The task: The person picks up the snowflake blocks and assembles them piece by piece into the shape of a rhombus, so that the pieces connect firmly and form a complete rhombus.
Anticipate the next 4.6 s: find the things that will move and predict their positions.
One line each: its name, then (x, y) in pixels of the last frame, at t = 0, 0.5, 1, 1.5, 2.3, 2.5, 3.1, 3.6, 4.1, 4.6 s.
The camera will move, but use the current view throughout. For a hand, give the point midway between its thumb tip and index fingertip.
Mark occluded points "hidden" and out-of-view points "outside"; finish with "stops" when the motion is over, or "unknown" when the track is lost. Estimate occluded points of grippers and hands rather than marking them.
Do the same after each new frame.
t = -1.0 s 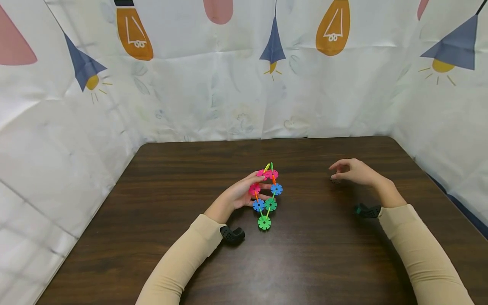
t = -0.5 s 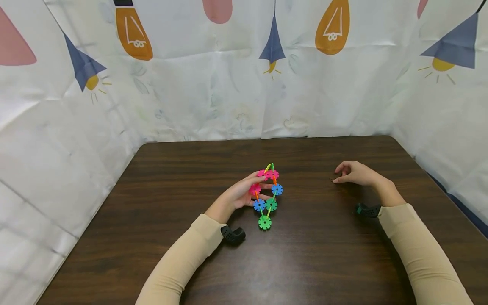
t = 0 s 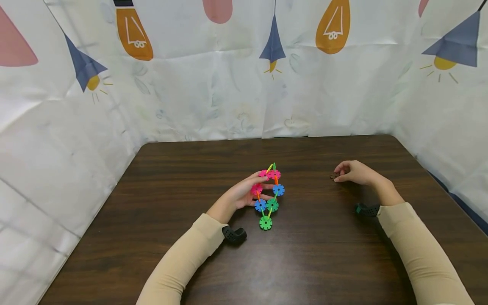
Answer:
brown snowflake block: (335, 176) (334, 177) (310, 158) (283, 159) (274, 163) (272, 165) (270, 165) stops
right hand: (330, 177) (328, 175) (304, 157) (277, 155) (268, 159) (266, 161) (263, 162) (263, 164) (273, 163) (267, 172)

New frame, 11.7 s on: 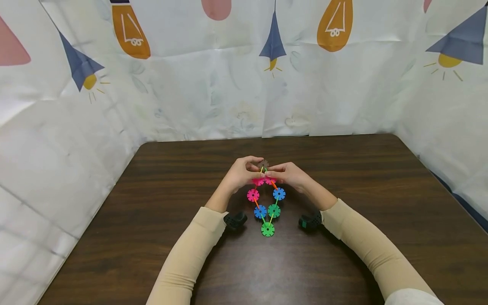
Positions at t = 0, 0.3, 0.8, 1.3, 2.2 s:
multicolored snowflake block assembly: (266, 200) (266, 201) (265, 201) (262, 198) (258, 184)
brown snowflake block: (263, 165) (263, 166) (262, 168) (261, 166) (254, 154)
left hand: (257, 167) (257, 168) (257, 170) (256, 167) (246, 155)

